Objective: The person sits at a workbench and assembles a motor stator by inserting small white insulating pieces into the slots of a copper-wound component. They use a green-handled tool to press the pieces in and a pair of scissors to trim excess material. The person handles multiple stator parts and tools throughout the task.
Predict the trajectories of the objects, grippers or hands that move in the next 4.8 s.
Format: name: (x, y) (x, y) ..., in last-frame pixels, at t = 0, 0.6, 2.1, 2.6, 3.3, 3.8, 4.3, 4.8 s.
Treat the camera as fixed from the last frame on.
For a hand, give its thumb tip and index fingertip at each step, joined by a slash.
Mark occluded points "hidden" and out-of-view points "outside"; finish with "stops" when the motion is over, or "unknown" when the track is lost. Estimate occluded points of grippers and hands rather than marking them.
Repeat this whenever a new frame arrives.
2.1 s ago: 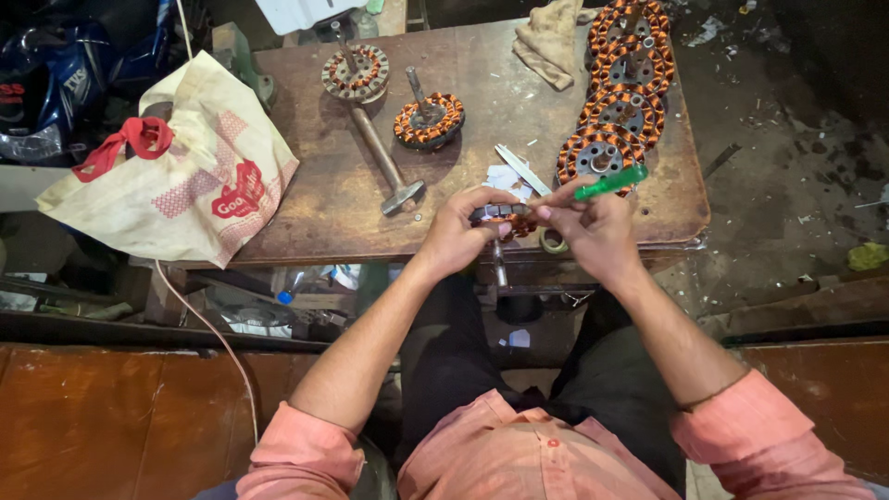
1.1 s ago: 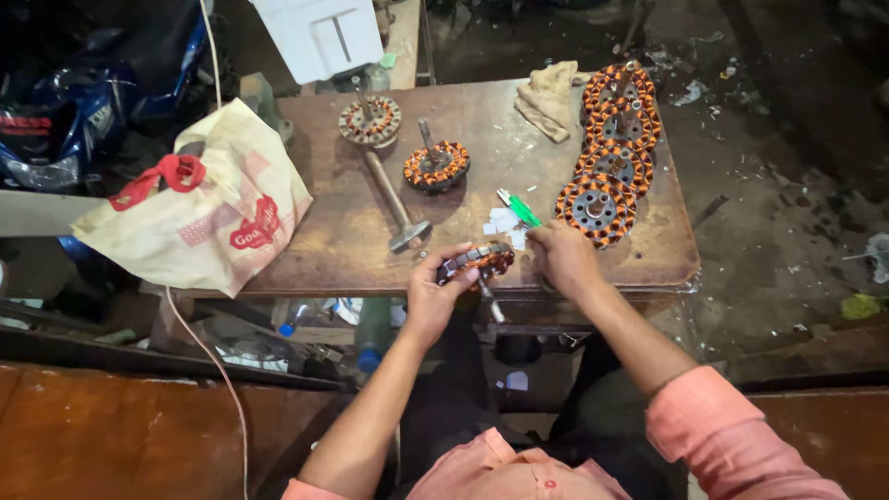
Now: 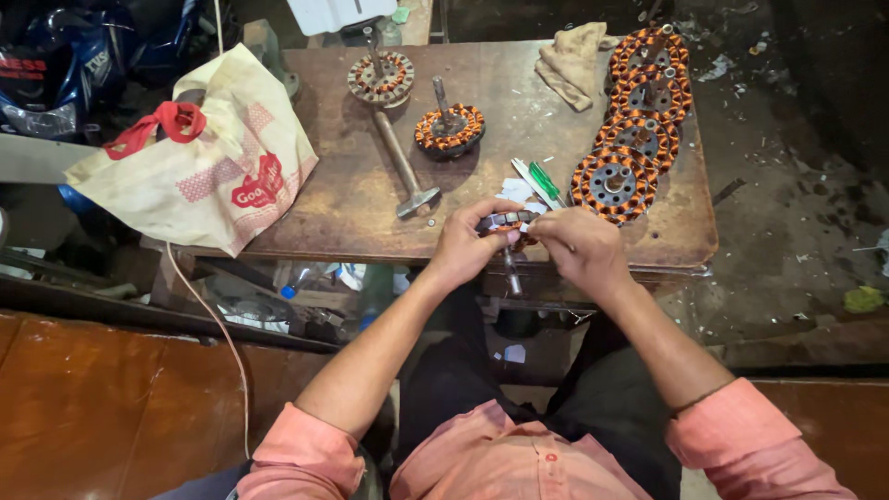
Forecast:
copper-wound stator with shaft: (506, 224) (508, 224) (516, 222) (508, 243) (509, 251) (516, 230) (503, 230) (505, 234)
green-handled screwdriver: (550, 189) (550, 189) (550, 189) (550, 189) (550, 189) (550, 189) (548, 187) (614, 180)
left hand: (517, 236)/(522, 211) (515, 228)/(515, 208) (523, 230)/(524, 209) (516, 257)/(518, 228) (514, 268)/(507, 240) (507, 241)/(504, 217) stops
right hand: (539, 233)/(535, 226) (535, 231)/(533, 223) (539, 227)/(542, 207) (531, 249)/(534, 218) (524, 263)/(531, 238) (527, 243)/(535, 215) (562, 206)/(567, 206) (575, 200)/(585, 193)

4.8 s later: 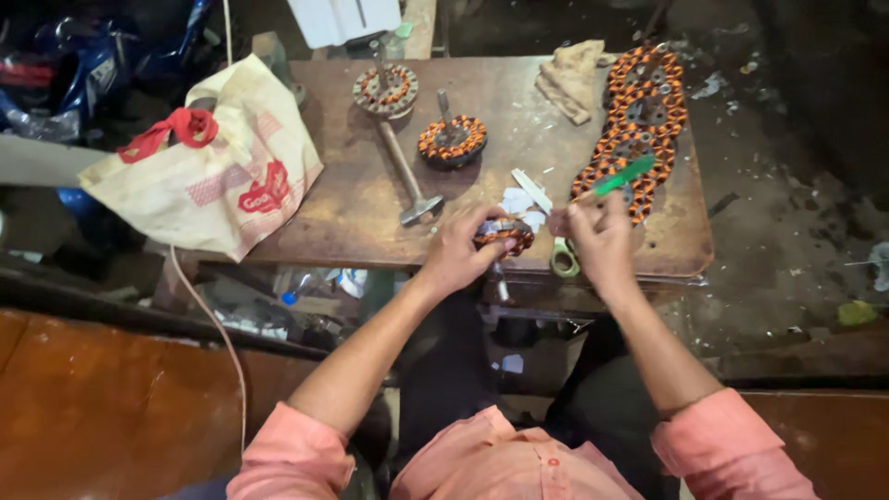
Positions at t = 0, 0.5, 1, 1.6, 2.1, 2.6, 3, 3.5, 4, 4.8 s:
copper-wound stator with shaft: (504, 235) (500, 231) (504, 228) (501, 225) (479, 223) (491, 234) (490, 230) stops
green-handled screwdriver: (611, 182) (578, 192) (585, 218) (564, 236) (548, 188) stops
small white insulating piece: hidden hidden hidden hidden hidden hidden (547, 210) (513, 231) (511, 226) (507, 223)
left hand: (512, 240)/(503, 212) (514, 240)/(507, 212) (511, 238)/(510, 211) (507, 234)/(511, 209) (481, 232)/(477, 206) (495, 242)/(496, 216) (496, 238)/(499, 213) (497, 240)/(501, 213) (500, 231)/(500, 211) (502, 228)/(502, 210)
right hand: (574, 201)/(583, 195) (530, 212)/(546, 204) (534, 223)/(544, 220) (531, 227)/(538, 228) (580, 212)/(582, 196) (552, 220)/(550, 210) (554, 211)/(556, 203) (525, 238)/(520, 231) (522, 233)/(521, 223) (516, 231)/(513, 219)

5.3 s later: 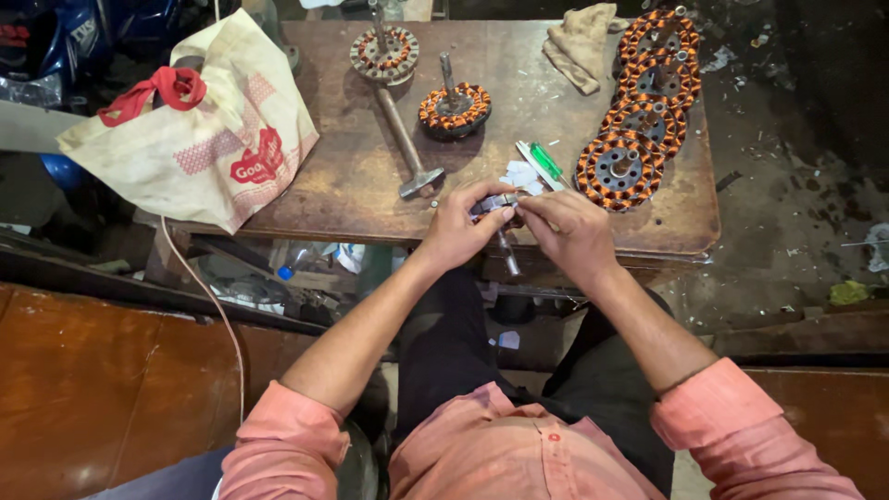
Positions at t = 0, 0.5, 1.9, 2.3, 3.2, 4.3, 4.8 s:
copper-wound stator with shaft: (497, 208) (498, 207) (502, 238) (502, 241) (501, 243) (819, 335) (824, 352)
left hand: (510, 212)/(512, 189) (504, 219)/(509, 186) (504, 253)/(496, 222) (502, 258)/(494, 228) (503, 260)/(495, 231) (836, 445)/(810, 303) (814, 467)/(792, 325)
right hand: (523, 212)/(525, 201) (525, 225)/(508, 206) (516, 252)/(519, 218) (512, 252)/(518, 223) (513, 252)/(519, 225) (845, 407)/outside (855, 426)/outside

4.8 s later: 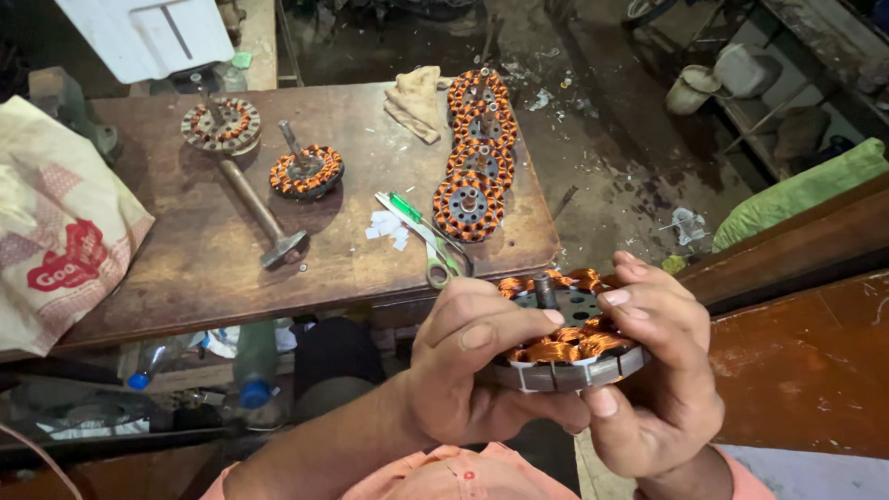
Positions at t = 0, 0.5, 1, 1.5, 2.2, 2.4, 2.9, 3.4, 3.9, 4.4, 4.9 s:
copper-wound stator with shaft: (564, 333) (508, 324) (381, 259) (369, 273) (361, 257) (372, 251) (361, 271) (354, 277) (356, 279) (352, 254) (351, 258)
green-handled screwdriver: (414, 215) (414, 215) (414, 215) (414, 215) (390, 205) (397, 196) (430, 209) (449, 231) (412, 256) (446, 220) (422, 204)
left hand: (583, 426)/(525, 320) (547, 402)/(469, 304) (393, 266)/(345, 222) (376, 284)/(341, 249) (360, 263)/(360, 244) (368, 246)/(370, 225) (370, 285)/(349, 243) (377, 296)/(345, 243) (375, 296)/(347, 247) (360, 272)/(338, 242) (363, 265)/(352, 239)
right hand: (594, 385)/(627, 309) (551, 364)/(566, 290) (410, 263)/(404, 232) (389, 279)/(382, 254) (399, 229)/(400, 215) (408, 210)/(410, 204) (415, 248)/(414, 234) (399, 262)/(408, 246) (378, 270)/(382, 262) (393, 241)/(398, 235) (374, 239)/(384, 224)

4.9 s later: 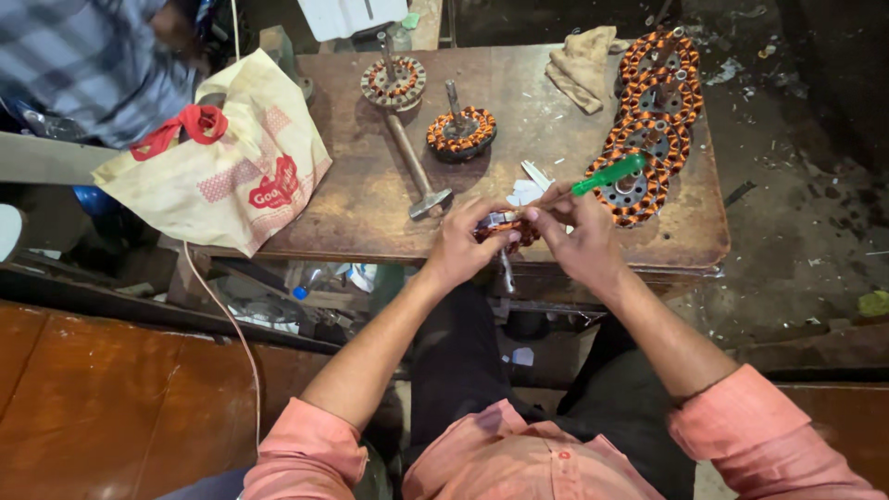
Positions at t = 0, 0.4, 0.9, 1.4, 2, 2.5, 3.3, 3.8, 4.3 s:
copper-wound stator with shaft: (504, 226) (497, 215) (511, 222) (509, 217) (491, 227) (516, 226) (510, 224) (543, 216) (526, 231)
green-handled screwdriver: (594, 182) (563, 184) (631, 182) (584, 232) (570, 170) stops
green-handled scissors: (542, 181) (542, 181) (542, 181) (542, 181) (542, 181) (542, 181) (542, 181) (542, 181) (577, 204)
small white insulating piece: hidden hidden hidden hidden hidden hidden (538, 257) (557, 209) (542, 190)
left hand: (514, 236)/(508, 209) (512, 227)/(513, 201) (517, 235)/(524, 204) (515, 230)/(522, 202) (494, 238)/(490, 210) (513, 236)/(514, 208) (513, 234)/(515, 207) (571, 217)/(562, 196) (539, 195)/(542, 181)
right hand: (532, 211)/(543, 197) (520, 208)/(530, 199) (561, 205)/(569, 197) (534, 222)/(538, 217) (559, 212)/(559, 203) (548, 219)/(562, 207) (541, 268)/(547, 266) (563, 219)/(559, 210) (583, 234)/(580, 214)

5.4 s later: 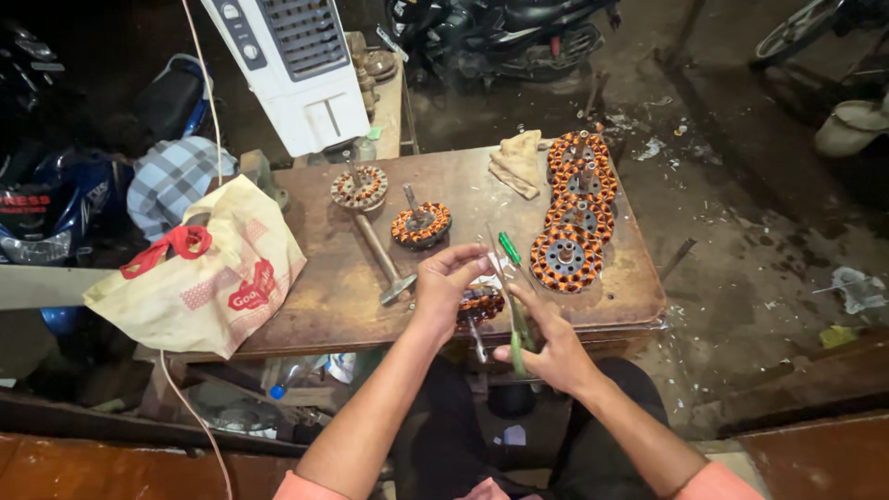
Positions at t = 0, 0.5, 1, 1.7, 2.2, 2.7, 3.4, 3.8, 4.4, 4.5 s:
copper-wound stator with shaft: (479, 301) (479, 301) (479, 301) (479, 301) (479, 301) (479, 301) (482, 296) (483, 293) (462, 292) (462, 291)
green-handled scissors: (508, 301) (503, 289) (503, 291) (528, 268) stops
small white insulating piece: (492, 260) (492, 261) (489, 260) (499, 271) (499, 277) (495, 259) (468, 330) (471, 314) (474, 293) (474, 293)
left hand: (484, 263)/(484, 250) (485, 260)/(487, 251) (486, 261)/(486, 251) (493, 272)/(495, 262) (498, 269)/(499, 258) (496, 267)/(487, 245) (501, 279)/(501, 247) (479, 300)/(479, 260) (470, 300)/(467, 276) (469, 298)/(467, 276)
right hand: (498, 354)/(511, 282) (489, 343)/(504, 269) (493, 344)/(506, 277) (511, 270)/(501, 263) (513, 266)/(505, 261) (511, 272)/(505, 256) (470, 323)/(466, 318) (515, 290)/(512, 287) (485, 299)/(480, 292) (485, 298)/(479, 291)

